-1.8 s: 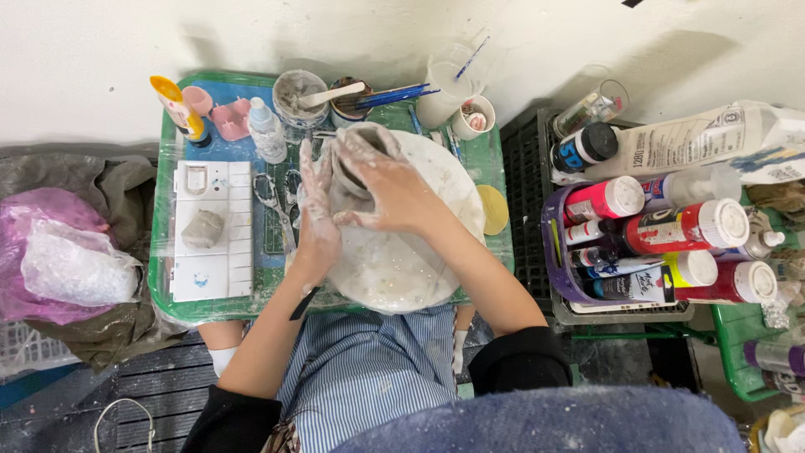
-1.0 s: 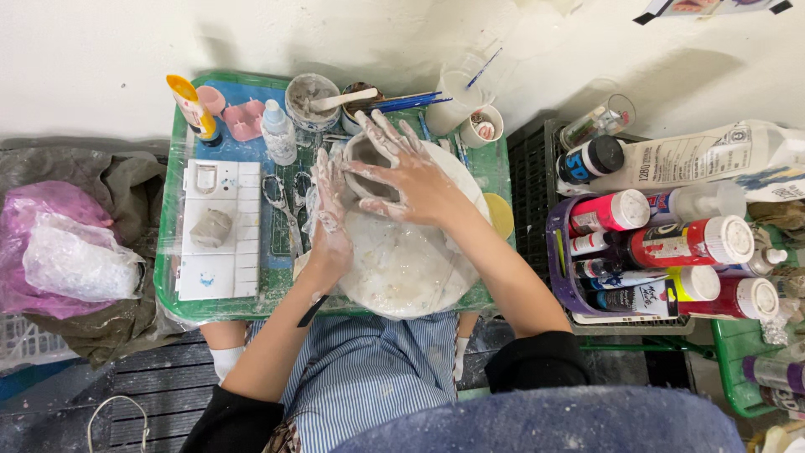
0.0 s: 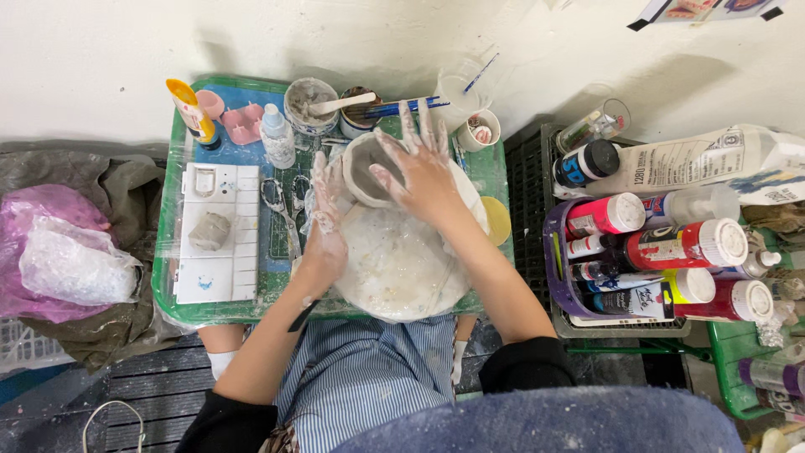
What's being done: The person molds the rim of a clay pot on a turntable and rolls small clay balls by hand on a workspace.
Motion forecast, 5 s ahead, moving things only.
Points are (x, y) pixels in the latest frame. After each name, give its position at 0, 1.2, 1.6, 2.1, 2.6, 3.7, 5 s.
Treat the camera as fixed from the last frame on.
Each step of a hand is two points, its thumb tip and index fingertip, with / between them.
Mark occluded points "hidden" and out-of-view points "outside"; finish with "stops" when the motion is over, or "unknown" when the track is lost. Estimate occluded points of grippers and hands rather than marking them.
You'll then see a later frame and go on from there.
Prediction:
gray clay pot: (374, 170) (365, 183) (363, 182) (367, 182) (371, 185) (364, 198) (357, 233)
left hand: (319, 203)/(317, 154) (309, 204)/(306, 143) (305, 204)/(309, 142) (312, 195)/(311, 144) (321, 196)/(304, 152) (298, 188)/(307, 142) (289, 220)/(326, 180)
right hand: (372, 170)/(377, 133) (333, 170)/(332, 133) (354, 169)/(343, 138) (352, 135)/(319, 103) (323, 138)/(293, 122) (411, 222)/(413, 181) (347, 223)/(358, 179)

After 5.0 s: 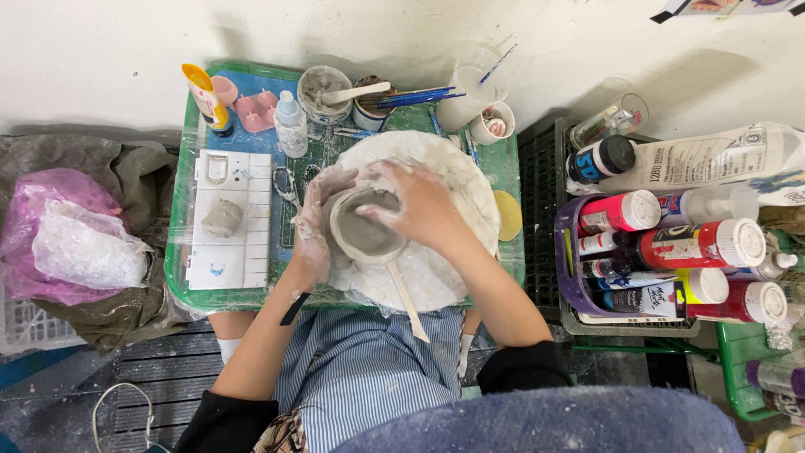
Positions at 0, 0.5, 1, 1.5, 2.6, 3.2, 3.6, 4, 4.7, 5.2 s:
gray clay pot: (370, 225) (371, 222) (375, 210) (375, 208) (379, 212) (380, 213) (379, 211) (378, 208) (384, 181) (467, 158)
soft lump of clay: hidden hidden hidden hidden hidden hidden hidden (467, 185) (467, 185) (466, 229)
left hand: (304, 209)/(340, 171) (330, 211)/(349, 188) (367, 180)/(367, 170) (369, 183)/(370, 172) (373, 193)/(381, 170) (384, 201)/(383, 185) (386, 191)/(390, 184) (391, 248)/(387, 219) (373, 230)/(372, 210) (387, 219)/(384, 186)
right hand: (361, 214)/(373, 171) (380, 202)/(386, 166) (389, 186)/(397, 169) (390, 183)/(398, 172) (405, 196)/(407, 184) (410, 188)/(414, 175) (414, 202)/(415, 188) (425, 226)/(420, 197) (406, 257)/(405, 210) (452, 242)/(466, 207)

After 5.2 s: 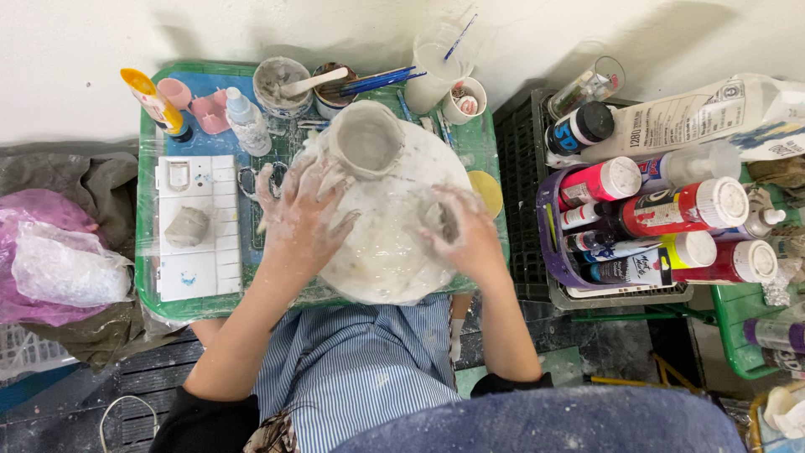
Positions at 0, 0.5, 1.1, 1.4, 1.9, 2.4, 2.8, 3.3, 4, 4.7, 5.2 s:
soft lump of clay: (434, 218) (416, 232) (418, 238) (387, 238) (332, 249) (352, 251) (390, 237) (398, 245) (393, 239) (392, 241) (391, 234)
left hand: (354, 215)/(345, 181) (366, 257)/(367, 224) (344, 226)/(344, 204) (373, 253)/(371, 211) (322, 224)/(338, 229) (338, 236)/(333, 214) (375, 260)/(372, 208) (386, 273)/(377, 234) (392, 279)/(378, 243) (380, 284)/(383, 262) (373, 262)/(363, 221)
right hand: (426, 231)/(437, 193) (405, 237)/(408, 212) (411, 243)/(410, 235) (390, 261)/(397, 218) (393, 261)/(395, 233) (364, 276)/(373, 235) (396, 247)/(395, 219) (391, 263)/(385, 249) (396, 251)/(384, 238) (396, 255)/(388, 245) (398, 263)/(382, 248)

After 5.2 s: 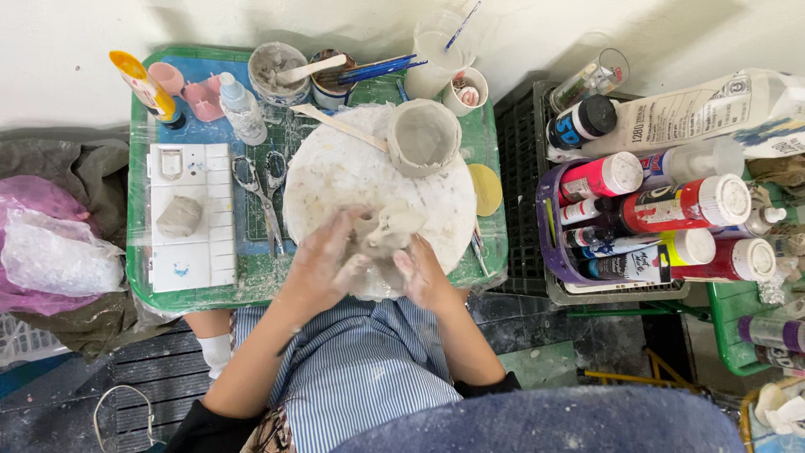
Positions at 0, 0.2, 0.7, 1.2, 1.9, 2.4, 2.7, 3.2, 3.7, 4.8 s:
soft lump of clay: (394, 228) (391, 227) (379, 235) (374, 237) (383, 214) (377, 249) (376, 243) (392, 239) (398, 242) (363, 206)
left hand: (374, 256)/(365, 214) (381, 251)/(381, 205) (377, 249)/(374, 209) (379, 247)/(370, 206) (362, 234)/(359, 199) (374, 248)/(369, 222) (368, 237)/(359, 207) (391, 257)/(402, 233) (338, 236)/(354, 218) (341, 201)/(336, 174)
right hand: (399, 257)/(383, 241) (387, 259)/(381, 232) (379, 263)/(381, 242) (381, 257)/(386, 229) (399, 238)/(420, 223) (384, 266)/(391, 236) (390, 263)/(392, 234) (410, 241)/(390, 210) (437, 224)/(405, 244) (394, 238)/(413, 198)

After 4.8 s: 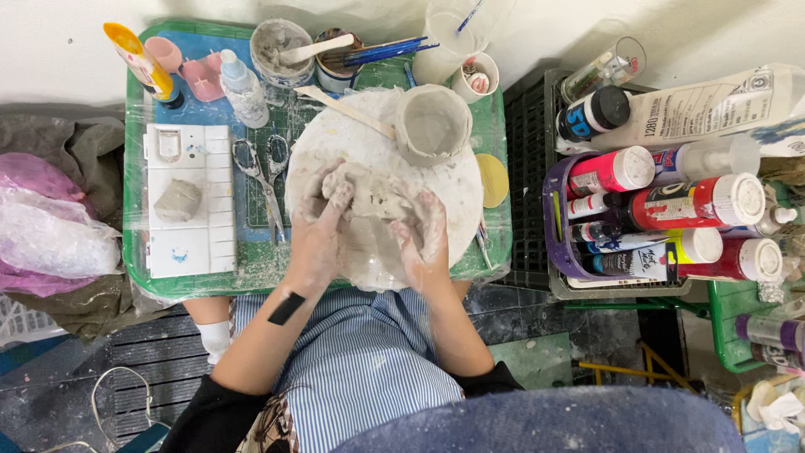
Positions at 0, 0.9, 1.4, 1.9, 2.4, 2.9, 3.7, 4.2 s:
soft lump of clay: (367, 195) (400, 246) (409, 246) (423, 210) (400, 215) (381, 222) (390, 225) (394, 239)
left hand: (345, 190)/(340, 161) (407, 267)/(397, 203) (375, 255)/(356, 212) (412, 252)/(383, 237) (379, 245)/(366, 202) (363, 248)/(356, 213) (368, 251)/(357, 217) (378, 253)/(373, 223)
right hand: (399, 229)/(420, 188) (431, 239)/(419, 216) (453, 206)/(432, 238) (447, 198)/(436, 199) (397, 230)/(422, 199) (394, 238)/(413, 189) (382, 243)/(392, 208) (396, 244)/(394, 226)

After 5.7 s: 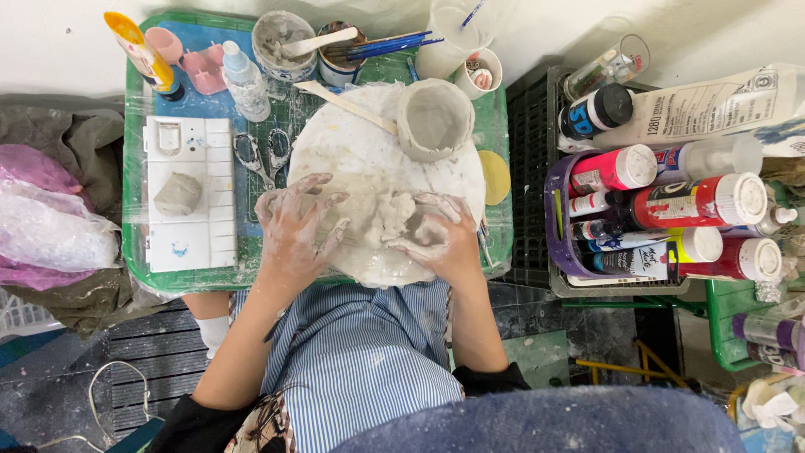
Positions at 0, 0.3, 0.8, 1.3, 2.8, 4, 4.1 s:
soft lump of clay: (391, 215) (403, 215) (404, 225) (410, 217) (406, 247) stops
left hand: (343, 229)/(342, 196) (335, 228)/(335, 197) (348, 239)/(343, 210) (322, 232)/(318, 209) (402, 269)/(385, 231) (394, 267)/(390, 233) (392, 267)/(389, 234)
right hand: (396, 247)/(415, 214) (403, 239)/(437, 198) (395, 245)/(409, 224) (398, 260)/(426, 223) (438, 219)/(442, 200) (396, 251)/(392, 243) (397, 254)/(390, 241)

